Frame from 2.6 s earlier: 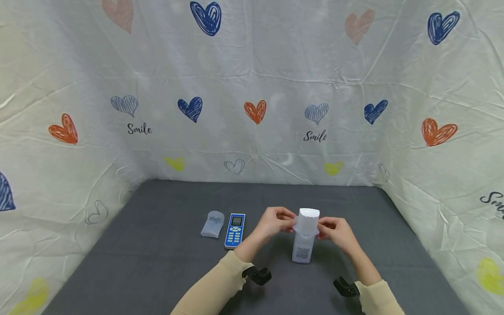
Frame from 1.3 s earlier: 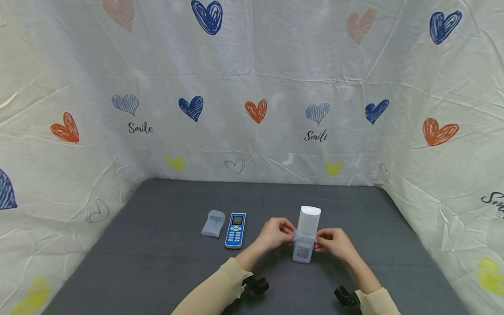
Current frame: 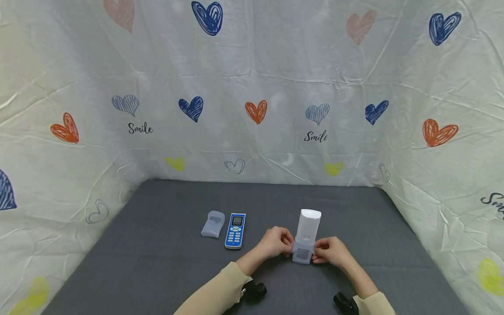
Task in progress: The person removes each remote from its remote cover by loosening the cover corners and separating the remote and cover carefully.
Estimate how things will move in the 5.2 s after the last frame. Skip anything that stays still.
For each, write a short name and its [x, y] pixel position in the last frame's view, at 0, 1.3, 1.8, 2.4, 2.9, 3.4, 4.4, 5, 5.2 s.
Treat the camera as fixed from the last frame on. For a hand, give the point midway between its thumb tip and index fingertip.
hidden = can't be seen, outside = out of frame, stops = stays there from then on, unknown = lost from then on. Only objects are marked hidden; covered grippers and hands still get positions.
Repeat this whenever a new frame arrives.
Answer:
white remote control: [306, 234] [306, 233] [307, 233] [306, 232] [307, 231] [306, 231] [315, 222] stops
translucent silicone remote cover: [302, 252] [303, 253] [303, 253] [303, 253] [303, 253] [303, 252] [302, 238] stops
left hand: [276, 244] [276, 246] [275, 246] [275, 246] [276, 246] [276, 247] [276, 231] stops
right hand: [296, 247] [294, 247] [296, 242] [303, 219] [299, 211] [295, 212] [310, 205] stops

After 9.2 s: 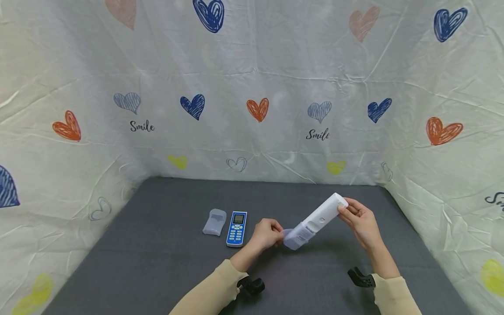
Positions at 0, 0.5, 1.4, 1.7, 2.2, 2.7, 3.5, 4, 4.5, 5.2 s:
white remote control: [320, 218] [321, 217] [320, 222] [321, 225] [320, 227] [320, 229] stops
translucent silicone remote cover: [298, 236] [297, 232] [292, 226] [292, 226] [291, 222] stops
left hand: [268, 232] [268, 227] [265, 221] [265, 219] [264, 215] [265, 212] stops
right hand: [322, 203] [324, 202] [325, 212] [326, 213] [323, 221] [323, 224] [323, 230] stops

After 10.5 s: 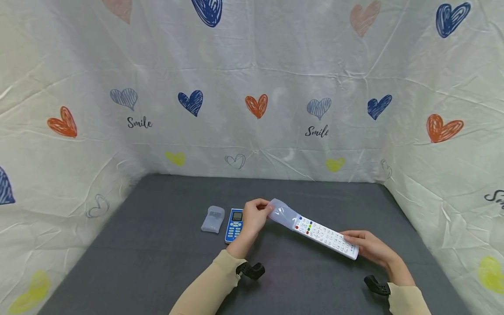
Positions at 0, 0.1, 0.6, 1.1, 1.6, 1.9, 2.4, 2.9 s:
white remote control: [325, 236] [326, 237] [331, 234] [324, 228] [313, 229] [309, 231] stops
translucent silicone remote cover: [283, 214] [283, 214] [277, 209] [275, 214] [271, 219] [273, 227] stops
right hand: [323, 234] [322, 236] [326, 236] [315, 234] [302, 234] [297, 237] stops

